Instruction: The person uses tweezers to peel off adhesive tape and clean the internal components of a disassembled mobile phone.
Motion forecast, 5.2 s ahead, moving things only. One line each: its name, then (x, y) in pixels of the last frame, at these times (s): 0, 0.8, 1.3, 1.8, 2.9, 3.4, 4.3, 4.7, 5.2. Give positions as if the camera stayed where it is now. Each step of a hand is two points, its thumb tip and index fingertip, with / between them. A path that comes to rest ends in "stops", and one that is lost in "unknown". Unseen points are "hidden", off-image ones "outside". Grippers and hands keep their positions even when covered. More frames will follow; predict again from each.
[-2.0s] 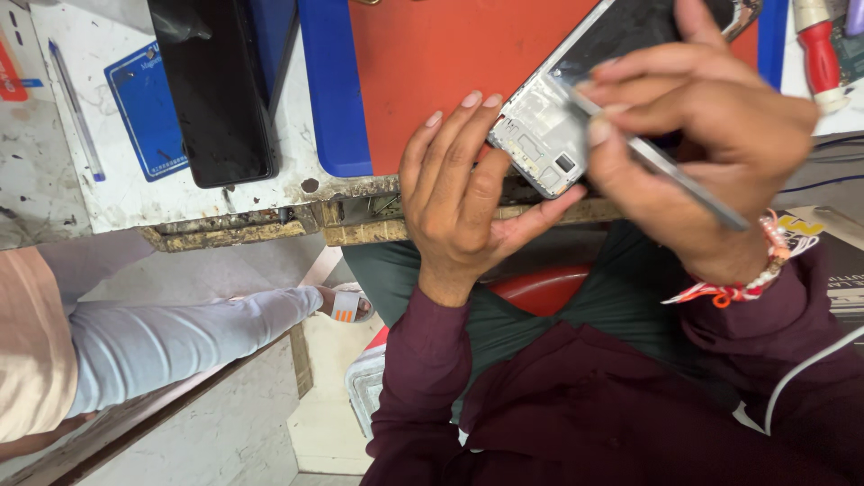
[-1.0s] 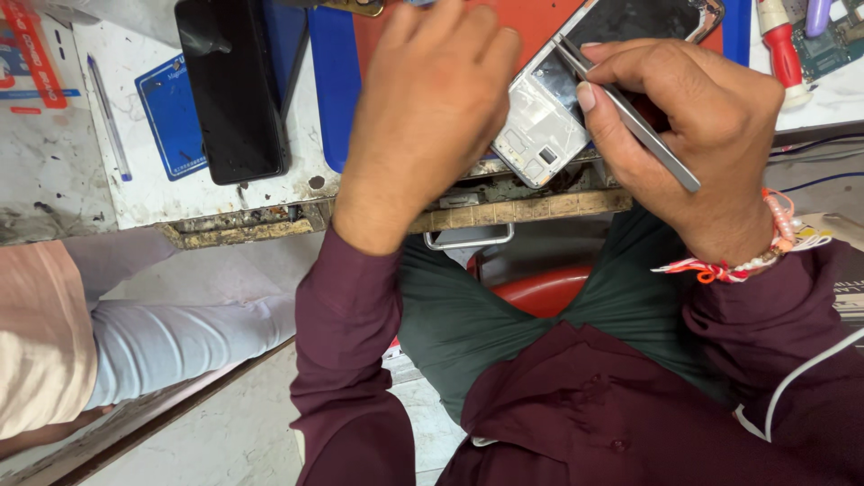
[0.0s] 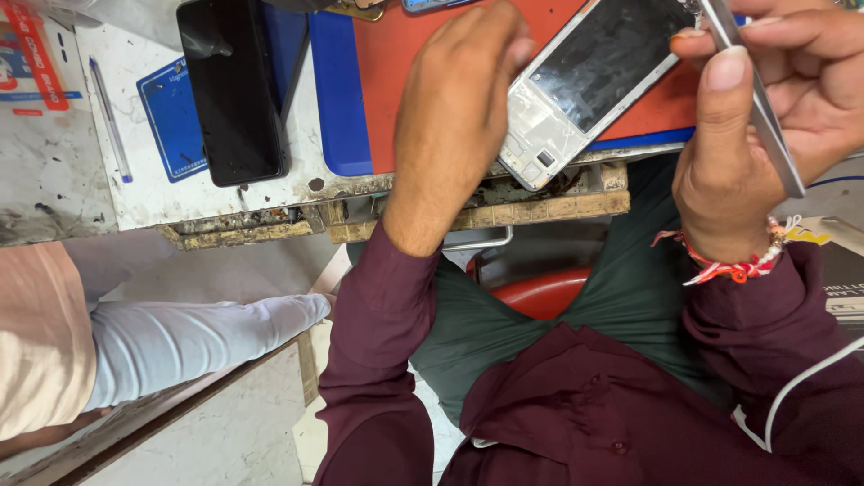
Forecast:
metal tweezers: (751, 88) (690, 148) (580, 160) (585, 160) (619, 146) (607, 151) (610, 157) (598, 162) (591, 162)
disassembled silver phone frame with black panel: (597, 77) (597, 77) (595, 59) (596, 60) (596, 68) (592, 69) stops
left hand: (523, 39)/(510, 32) (571, 204)/(433, 121) (558, 192)/(429, 136) (556, 197)/(431, 138) (558, 187)/(500, 137) (558, 189)/(503, 140) (562, 186)/(482, 167) stops
right hand: (721, 60)/(761, 41) (629, 132)/(652, 102) (511, 148)/(537, 121) (518, 136)/(544, 130) (547, 111)/(568, 123) (548, 103)/(570, 120) (553, 144)/(565, 137) (543, 148)/(556, 136) (537, 144)/(552, 129)

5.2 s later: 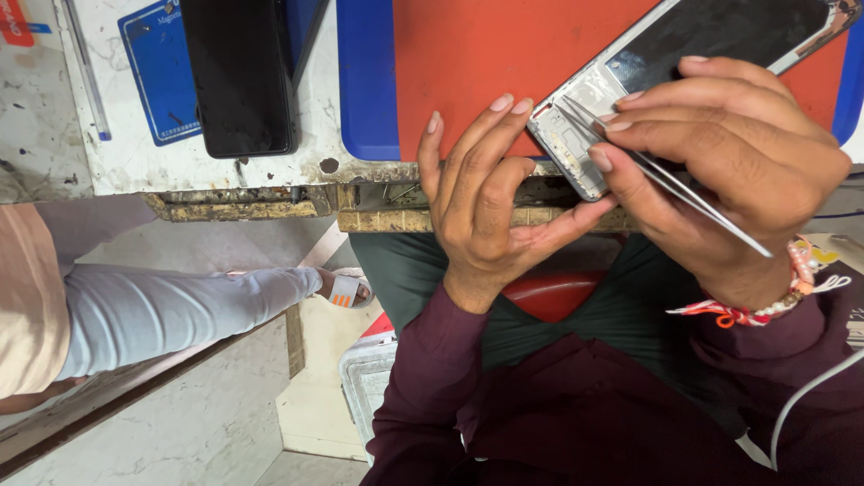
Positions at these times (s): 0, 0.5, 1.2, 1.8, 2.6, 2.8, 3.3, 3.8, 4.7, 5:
metal tweezers: (666, 177) (659, 177) (813, 143) (793, 177) (660, 168) (652, 171) (656, 173) (664, 172) (699, 151) (704, 140)
disassembled silver phone frame with black panel: (682, 57) (677, 60) (668, 74) (703, 56) (691, 55) (687, 62) (689, 64) (685, 64) stops
left hand: (611, 195)/(529, 166) (612, 195)/(533, 170) (611, 194)/(522, 111) (638, 200)/(525, 93) (623, 182)/(526, 99) stops
right hand: (600, 147)/(623, 132) (591, 150)/(611, 142) (713, 133)/(727, 108) (759, 166)/(771, 128) (614, 147)/(634, 129) (612, 147)/(624, 129) (612, 147)/(628, 135) (612, 148)/(630, 137) (651, 124)/(663, 115) (659, 144)/(662, 115)

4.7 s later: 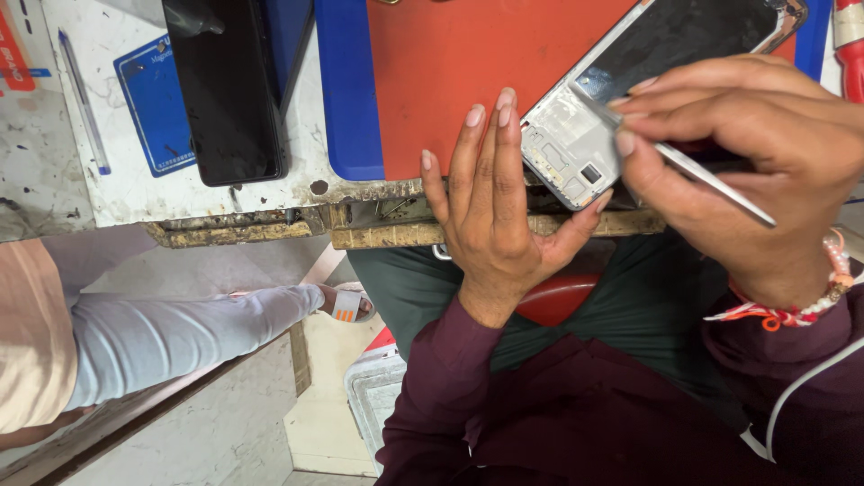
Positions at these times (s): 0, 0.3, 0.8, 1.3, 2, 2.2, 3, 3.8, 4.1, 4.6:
metal tweezers: (672, 157) (676, 146) (717, 67) (720, 45) (698, 66) (740, 29) (661, 158) (638, 179) (642, 175) (649, 168)
right hand: (626, 132)/(636, 123) (634, 151)/(635, 124) (646, 72)/(644, 64) (640, 61)/(634, 64) (634, 93)/(633, 82) (644, 37)/(631, 44) (610, 138)/(639, 139) (592, 157)/(624, 159) (595, 149)/(626, 150) (598, 141)/(633, 146)

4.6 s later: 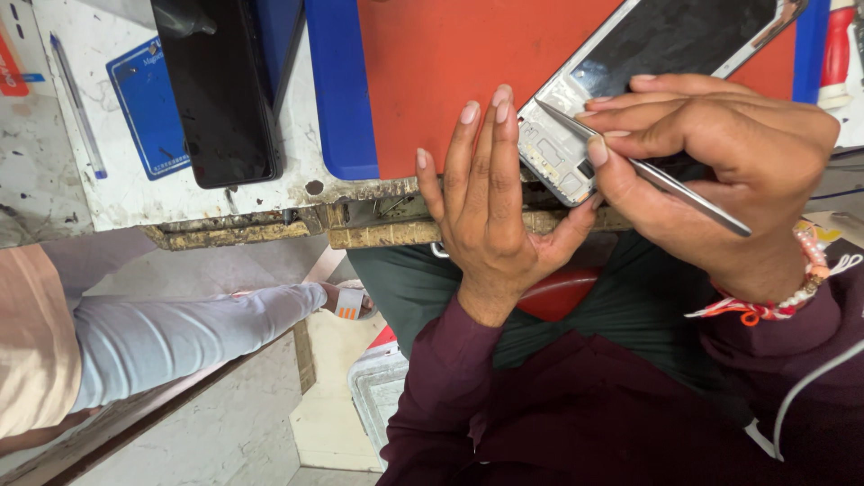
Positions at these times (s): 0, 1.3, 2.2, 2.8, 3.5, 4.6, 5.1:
metal tweezers: (643, 167) (639, 168) (643, 165) (645, 170) (654, 162) (652, 161) (667, 156)
right hand: (591, 141)/(626, 145) (601, 160)/(626, 152) (612, 151)/(634, 146) (608, 152)/(632, 150) (609, 133)/(632, 134) (607, 136)/(635, 133) (615, 125)/(639, 117)

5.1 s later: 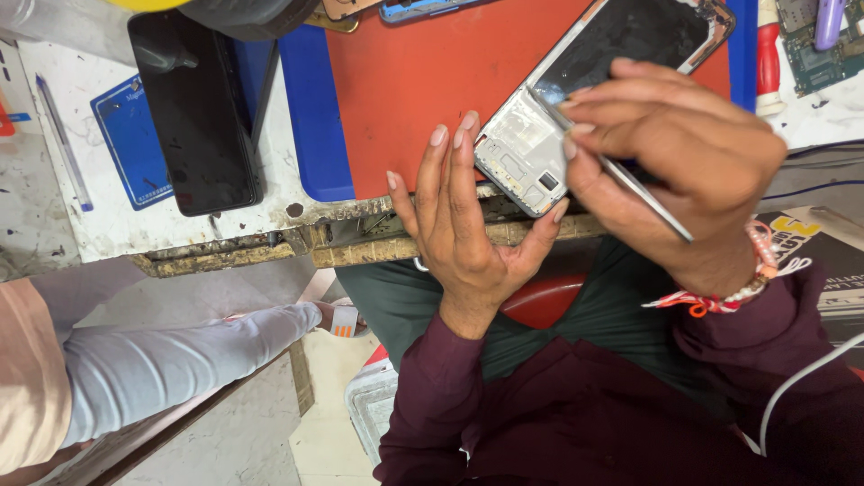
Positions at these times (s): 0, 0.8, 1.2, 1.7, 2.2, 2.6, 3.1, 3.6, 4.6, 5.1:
metal tweezers: (612, 166) (661, 184) (705, 355) (774, 281) (801, 249) (807, 189) (768, 130) (768, 135) (770, 90) (770, 75)
disassembled silver phone frame with black panel: (602, 93) (600, 92) (599, 96) (599, 96) (599, 92) (554, 131) (554, 122) (553, 124) (565, 120) (559, 120)
left hand: (561, 200)/(462, 139) (562, 198)/(459, 137) (576, 351)/(557, 348) (508, 298)/(430, 257) (578, 167)/(517, 66) (507, 199)/(493, 66) (531, 208)/(547, 77) (533, 204)/(556, 91) (526, 199)/(559, 89) (529, 198)/(563, 84)
right hand: (563, 139)/(583, 132) (602, 151)/(620, 144) (648, 369)/(654, 358) (733, 282)/(738, 262) (742, 224)/(766, 210) (756, 179)/(792, 159) (720, 124)/(734, 105) (710, 117)/(721, 111) (737, 92)/(736, 95) (726, 76)/(715, 87)

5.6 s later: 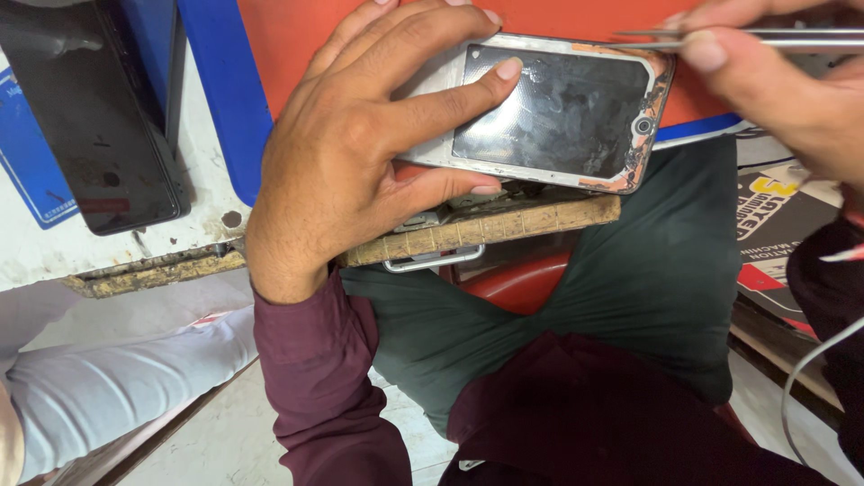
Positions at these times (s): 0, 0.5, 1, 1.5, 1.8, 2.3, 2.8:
metal tweezers: (756, 40) (747, 36) (756, 36) (754, 33) (750, 27) (757, 37) (773, 45)
right hand: (716, 57)/(703, 56) (682, 50)/(668, 35) (686, 41)/(681, 37) (705, 47)/(692, 48) (693, 34)/(667, 35) (695, 45)/(685, 47) (718, 51)/(716, 42)

